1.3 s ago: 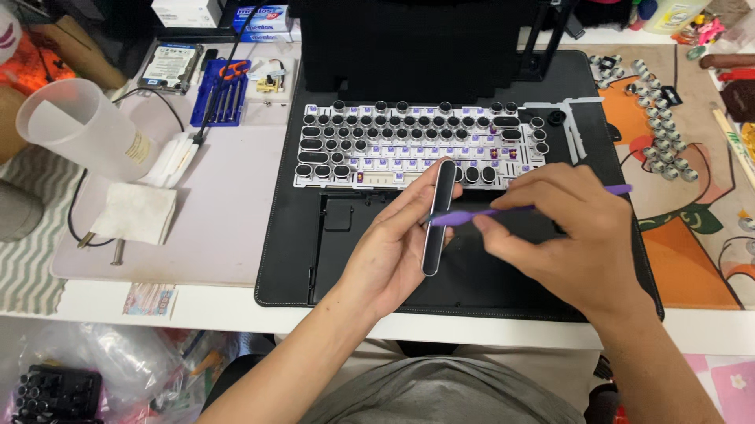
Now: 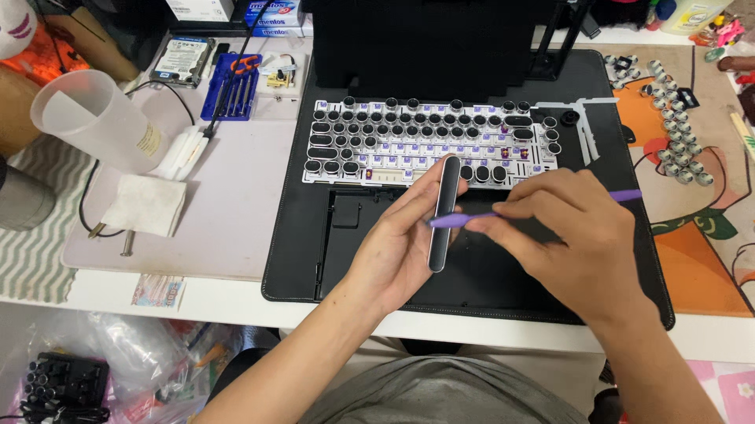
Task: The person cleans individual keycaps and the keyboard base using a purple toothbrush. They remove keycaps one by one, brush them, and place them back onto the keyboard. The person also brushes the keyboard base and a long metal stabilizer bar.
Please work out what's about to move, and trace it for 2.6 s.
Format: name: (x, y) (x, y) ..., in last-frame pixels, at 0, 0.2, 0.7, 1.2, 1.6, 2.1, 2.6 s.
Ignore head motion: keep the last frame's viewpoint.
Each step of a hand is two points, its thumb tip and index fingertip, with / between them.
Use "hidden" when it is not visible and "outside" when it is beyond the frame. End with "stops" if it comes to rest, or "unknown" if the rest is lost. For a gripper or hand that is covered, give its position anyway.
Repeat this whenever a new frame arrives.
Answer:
purple toothbrush: (531, 208) (529, 213) (525, 220) (504, 228) (522, 223) (508, 235) (540, 194)
right hand: (470, 222)/(504, 217) (465, 226)/(497, 219) (463, 240)/(492, 230) (451, 250)/(476, 237) (465, 245)/(490, 234) (461, 265)/(478, 246) (517, 195)/(551, 192)

